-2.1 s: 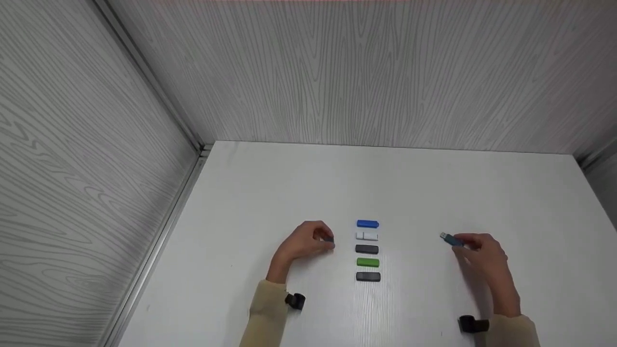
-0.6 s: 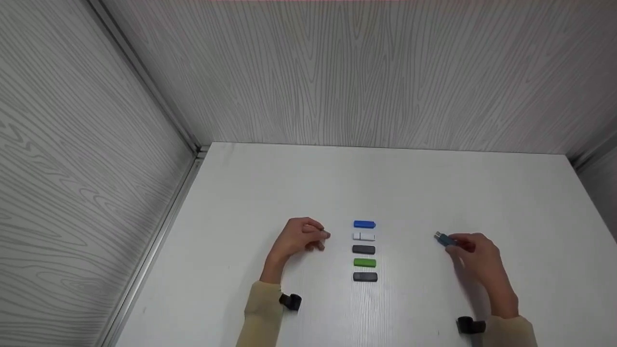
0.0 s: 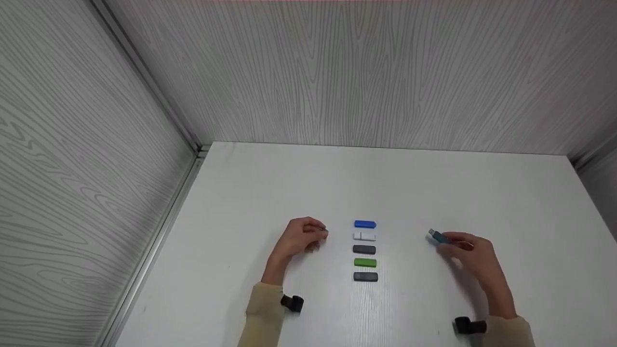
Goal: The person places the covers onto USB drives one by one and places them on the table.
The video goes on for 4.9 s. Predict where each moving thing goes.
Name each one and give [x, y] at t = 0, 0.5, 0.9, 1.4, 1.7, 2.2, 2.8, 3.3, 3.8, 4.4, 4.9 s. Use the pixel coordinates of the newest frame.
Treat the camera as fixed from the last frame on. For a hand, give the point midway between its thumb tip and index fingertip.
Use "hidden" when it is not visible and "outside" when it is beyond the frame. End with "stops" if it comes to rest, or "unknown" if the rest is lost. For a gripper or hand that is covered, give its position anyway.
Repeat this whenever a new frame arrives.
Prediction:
teal USB drive: [440, 237] [433, 242] [429, 242] [421, 241] [415, 242] [405, 243] [396, 242] [387, 238] [379, 236] stops
small teal USB cap: [324, 231] [331, 233] [334, 234] [338, 236] [341, 237] [349, 239] [352, 238] [357, 236] [360, 235] stops
left hand: [323, 227] [326, 228] [328, 228] [333, 230] [336, 231] [344, 232] [347, 232] [351, 229] [354, 229] [357, 231] [358, 232]
right hand: [436, 235] [432, 234] [429, 234] [422, 235] [416, 236] [406, 237] [396, 237] [386, 233] [380, 230] stops

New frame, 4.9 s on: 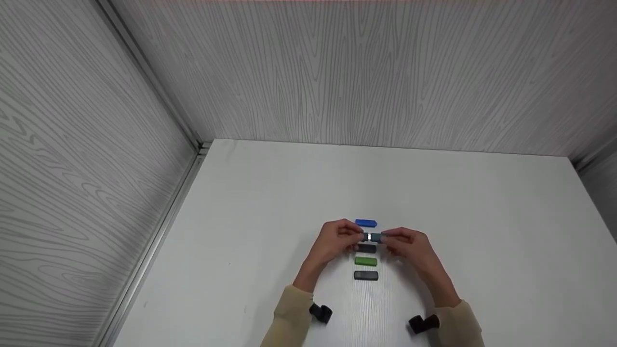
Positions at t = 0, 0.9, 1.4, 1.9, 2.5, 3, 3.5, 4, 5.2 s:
teal USB drive: [376, 237] [375, 238] [374, 238] [375, 236] [374, 229] [373, 219] [371, 212] stops
small teal USB cap: [364, 236] [365, 237] [365, 237] [366, 236] [364, 228] [364, 218] [362, 211] stops
left hand: [359, 231] [361, 231] [361, 231] [363, 230] [359, 224] [360, 215] [357, 207] stops
right hand: [378, 231] [376, 234] [377, 233] [378, 230] [378, 225] [377, 216] [374, 208] stops

